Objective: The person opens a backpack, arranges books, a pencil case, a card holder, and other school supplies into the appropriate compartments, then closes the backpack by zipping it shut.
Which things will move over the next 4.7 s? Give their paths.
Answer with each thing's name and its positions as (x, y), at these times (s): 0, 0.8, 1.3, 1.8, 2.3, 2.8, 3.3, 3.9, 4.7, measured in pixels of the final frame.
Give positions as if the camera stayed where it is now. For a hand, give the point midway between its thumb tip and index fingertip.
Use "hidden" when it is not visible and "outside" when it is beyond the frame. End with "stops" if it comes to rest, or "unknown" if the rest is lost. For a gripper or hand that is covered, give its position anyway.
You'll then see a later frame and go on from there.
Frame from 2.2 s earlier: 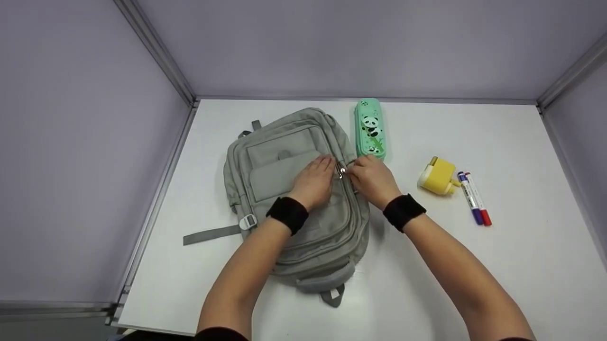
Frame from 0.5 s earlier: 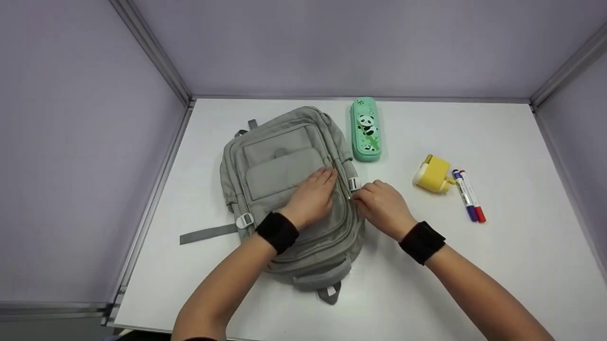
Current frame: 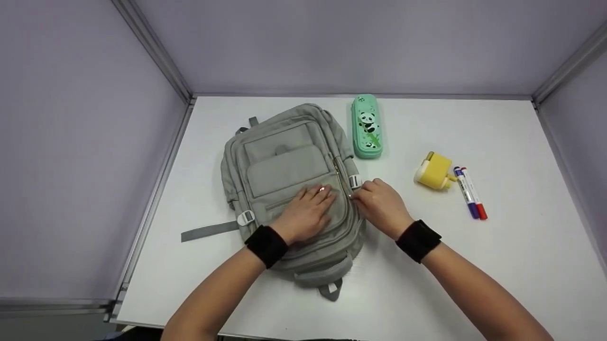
gray backpack: (293, 189) (293, 190) (292, 189) (293, 189) (293, 189) (301, 181) stops
right hand: (354, 197) (360, 216) (356, 231) (356, 228) (361, 216) (376, 209) (355, 229) (349, 225) (346, 220)

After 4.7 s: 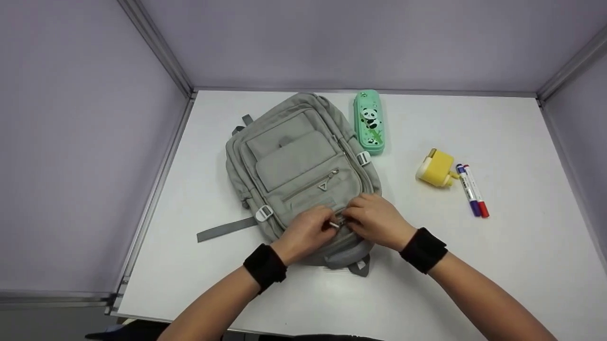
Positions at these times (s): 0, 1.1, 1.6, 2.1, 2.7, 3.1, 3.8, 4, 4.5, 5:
left hand: (336, 225) (308, 234) (310, 235) (306, 239) (285, 239) (278, 234) (278, 233) (276, 231) (272, 221) (268, 212)
right hand: (347, 216) (346, 217) (327, 227) (329, 228) (329, 229) (328, 231) (308, 237) (309, 234) stops

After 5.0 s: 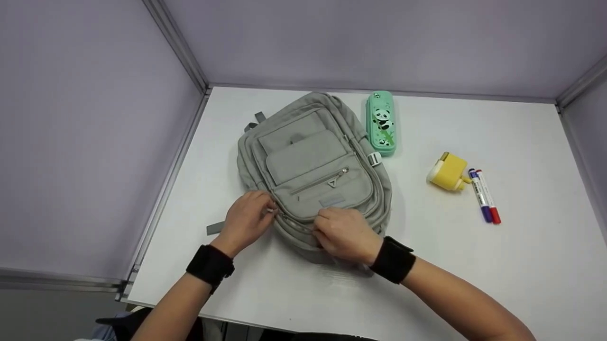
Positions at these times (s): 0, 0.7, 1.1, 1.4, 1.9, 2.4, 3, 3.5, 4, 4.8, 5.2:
left hand: (277, 208) (264, 198) (258, 188) (256, 185) (251, 182) (318, 205) (326, 204) (318, 201) (315, 203) (293, 171) (293, 164)
right hand: (317, 229) (317, 221) (317, 219) (317, 219) (321, 216) (320, 211) (320, 209) (385, 175) (441, 163) (443, 166) (445, 168)

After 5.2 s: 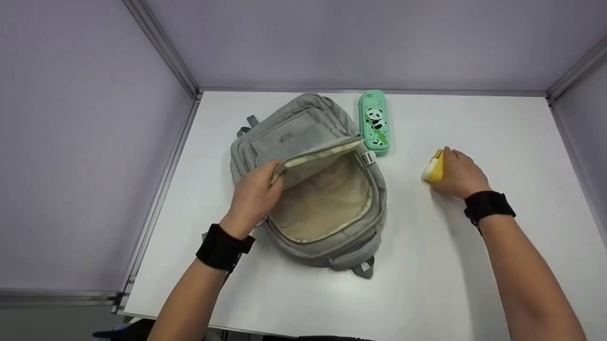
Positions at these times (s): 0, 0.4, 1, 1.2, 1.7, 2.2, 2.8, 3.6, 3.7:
yellow pencil sharpener: (437, 167) (436, 167) (433, 156) (429, 150) (373, 173) (309, 213) (292, 209) (290, 217) (290, 218)
right hand: (439, 165) (437, 167) (435, 156) (430, 151) (373, 171) (309, 206) (289, 202) stops

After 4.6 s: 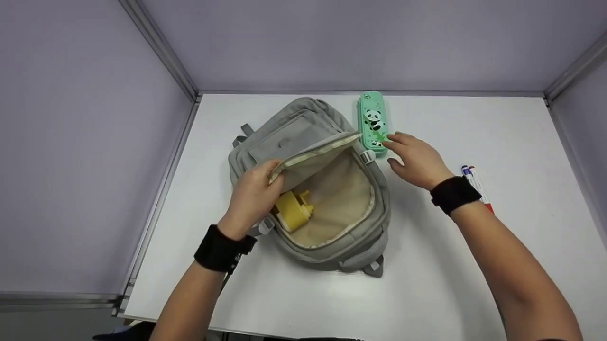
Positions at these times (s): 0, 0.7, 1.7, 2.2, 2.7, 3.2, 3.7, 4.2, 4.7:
green panda pencil case: (373, 124) (373, 122) (403, 143) (412, 159) (417, 174) (418, 181) (418, 181) (420, 180) (427, 162)
right hand: (385, 151) (372, 144) (404, 169) (413, 185) (420, 200) (421, 207) (424, 192) (428, 193) (435, 181)

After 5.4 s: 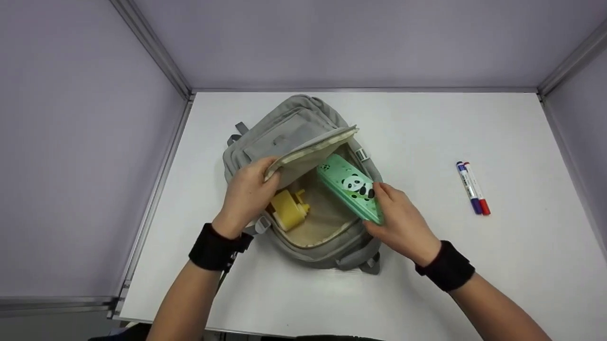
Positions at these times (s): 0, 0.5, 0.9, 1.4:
green panda pencil case: (353, 188) (332, 172) (327, 171) (327, 173)
right hand: (370, 200) (343, 176) (335, 171) (333, 175)

